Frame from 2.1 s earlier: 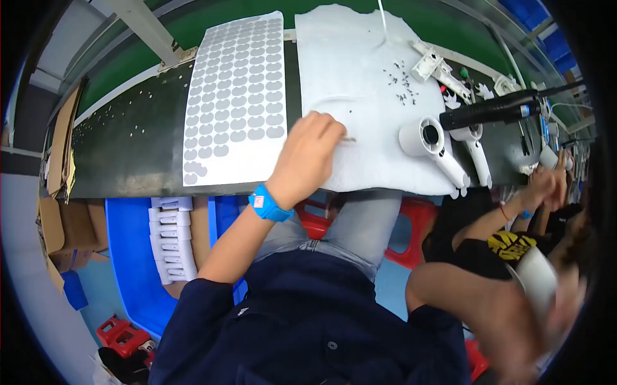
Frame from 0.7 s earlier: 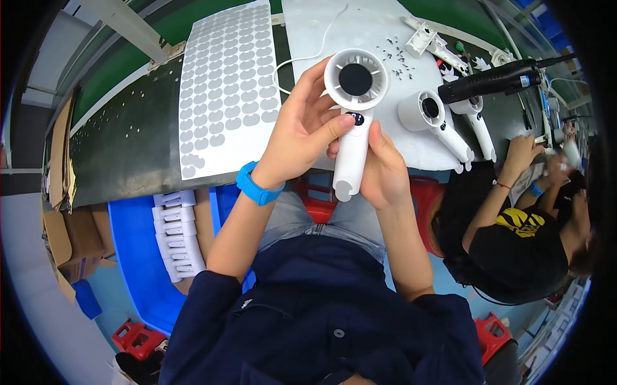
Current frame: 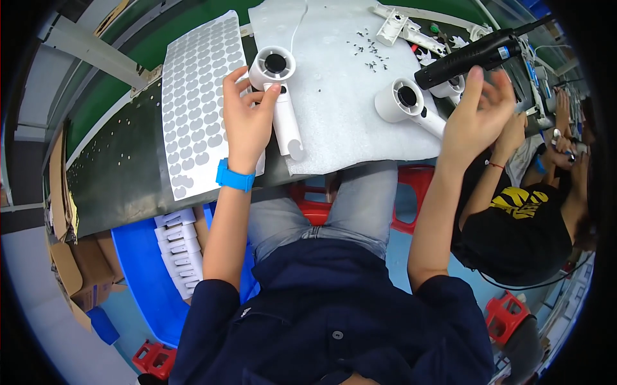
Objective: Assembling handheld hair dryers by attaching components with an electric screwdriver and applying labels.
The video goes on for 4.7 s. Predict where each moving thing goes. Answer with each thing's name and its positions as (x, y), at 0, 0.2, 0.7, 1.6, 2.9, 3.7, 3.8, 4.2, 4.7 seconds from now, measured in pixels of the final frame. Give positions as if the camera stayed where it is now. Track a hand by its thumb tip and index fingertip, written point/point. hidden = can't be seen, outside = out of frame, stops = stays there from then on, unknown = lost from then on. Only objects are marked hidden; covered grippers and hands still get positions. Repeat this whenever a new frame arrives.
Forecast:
white handheld hair dryer: (281, 101) (274, 101) (262, 99) (262, 99) (241, 87) (337, 97) (334, 96) (330, 96) (337, 97)
black electric screwdriver: (468, 58) (464, 54) (499, 58) (507, 133) (499, 126) (502, 102) (506, 93) (466, 17) (448, 10)
grey oval sticker: (296, 149) (287, 150) (284, 152) (277, 159) (233, 74) (356, 105) (352, 102) (345, 105) (350, 106)
small black screw: (319, 90) (319, 90) (335, 94) (391, 112) (394, 121) (405, 109) (408, 102) hidden hidden
left hand: (279, 87)/(252, 69) (269, 92)/(249, 70) (312, 95)/(314, 93) (373, 107)/(395, 110) (276, 91)/(264, 70) (356, 100)/(357, 100) (351, 97)/(353, 96) (346, 99)/(356, 94) (352, 103)/(362, 94)
right hand: (477, 70)/(498, 72) (450, 44)/(485, 55) (529, 56)/(512, 37) unknown

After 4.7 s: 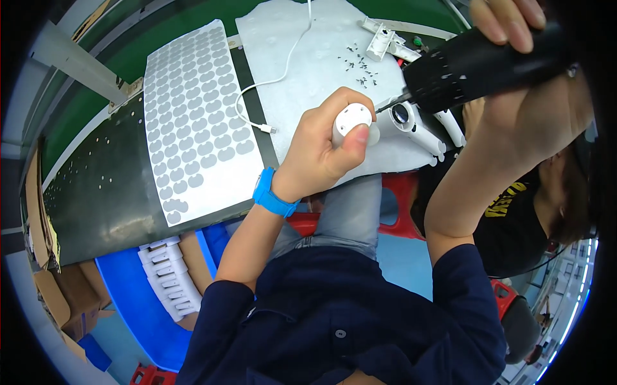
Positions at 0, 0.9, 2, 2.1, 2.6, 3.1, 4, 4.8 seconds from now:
white handheld hair dryer: (353, 123) (358, 126) (307, 69) (307, 68) (319, 64) (364, 70) (377, 115) (365, 99)
black electric screwdriver: (476, 60) (441, 49) (535, 134) (535, 136) (532, 136) (525, 113) (525, 127) (529, 92)
small black screw: hidden hidden hidden hidden hidden (399, 85) (418, 108) (411, 96)
left hand: (368, 129)/(369, 117) (371, 128)/(373, 120) (354, 88)/(360, 84) (353, 86)/(361, 82) (365, 88)/(367, 82) (396, 88)/(389, 83) (414, 121)/(410, 113) (378, 98)/(374, 95)

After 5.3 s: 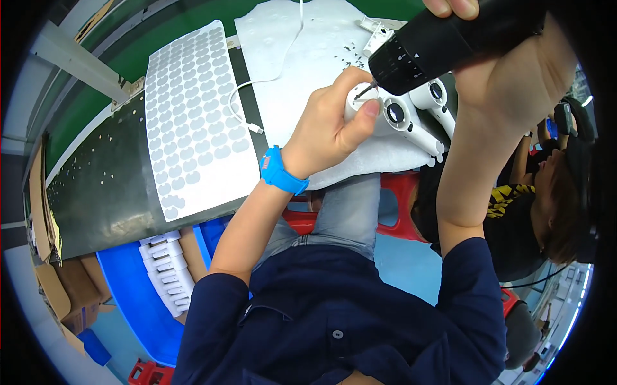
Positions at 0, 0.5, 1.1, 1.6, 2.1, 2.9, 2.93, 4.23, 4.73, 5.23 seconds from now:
white handheld hair dryer: (361, 100) (372, 102) (359, 93) (350, 99) (353, 101) (364, 141) (364, 142) (366, 148) (371, 152) (373, 160)
black electric screwdriver: hidden hidden (472, 41) (453, 59) stops
grey oval sticker: hidden hidden hidden hidden (377, 118) (375, 143) (375, 145) (378, 150) (382, 154) (384, 159)
left hand: (380, 107)/(373, 88) (389, 108)/(384, 81) (370, 99)/(370, 88) (378, 117)/(370, 95) (373, 115)/(371, 91) (388, 155)/(386, 138) (388, 155)/(386, 138) (386, 155)/(389, 144) (389, 157)/(391, 144) (392, 169)/(397, 152)

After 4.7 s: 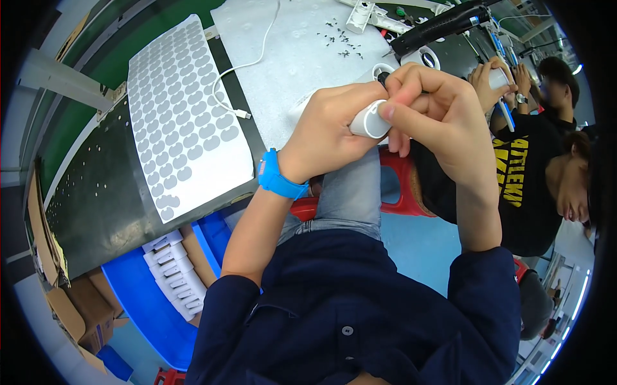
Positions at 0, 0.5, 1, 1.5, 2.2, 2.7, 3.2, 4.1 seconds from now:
white handheld hair dryer: (366, 121) (369, 129) (251, 138) hidden hidden hidden hidden hidden
white USB charging cable: (258, 61) (258, 61) outside outside hidden hidden (373, 53) hidden
left hand: (386, 125)/(387, 111) (391, 137)/(394, 118) (266, 145)/(260, 131) (173, 125)/(178, 133) (238, 67)/(217, 80) (240, 111)/(220, 118) (171, 177)/(151, 186) (331, 133)/(317, 109)
right hand: (385, 109)/(399, 113) (368, 141)/(405, 119) (252, 91)/(253, 90) (269, 81)/(281, 70) (349, 133)/(360, 128) (355, 148)/(367, 144) (344, 158)/(357, 153) (369, 174)/(369, 179)

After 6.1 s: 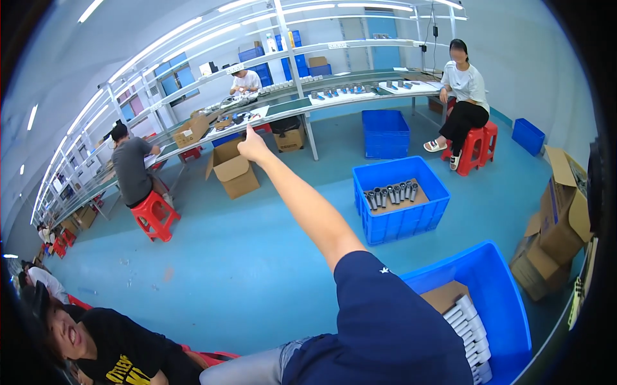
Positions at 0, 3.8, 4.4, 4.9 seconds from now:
right hand: (236, 151)/(246, 126) (296, 330)/(301, 329) (271, 364)/(271, 363) outside

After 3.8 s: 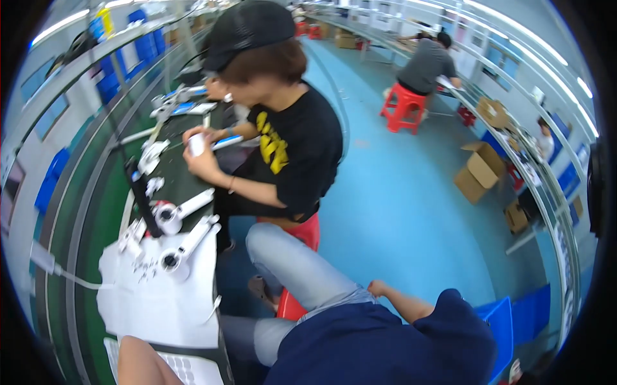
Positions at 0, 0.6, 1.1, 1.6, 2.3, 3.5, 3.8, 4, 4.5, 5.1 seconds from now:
white handheld hair dryer: hidden hidden outside (178, 364) (166, 335) (155, 326) (159, 346) (164, 344) (163, 342) (164, 333)
white USB charging cable: (159, 303) (159, 303) (159, 303) (159, 303) (159, 303) (150, 312) (152, 283) (155, 292) (159, 283) (155, 289)
grey oval sticker: hidden hidden hidden (155, 361) (138, 335) hidden hidden hidden hidden hidden
right hand: (368, 290)/(368, 294) (326, 273)/(327, 271) (223, 229)/(218, 221) (253, 157)/(275, 112) (200, 275)/(186, 266) (218, 336)/(209, 339) (164, 314)/(164, 306) (158, 325)/(160, 318) (162, 325)/(165, 318) (161, 313)/(164, 312)

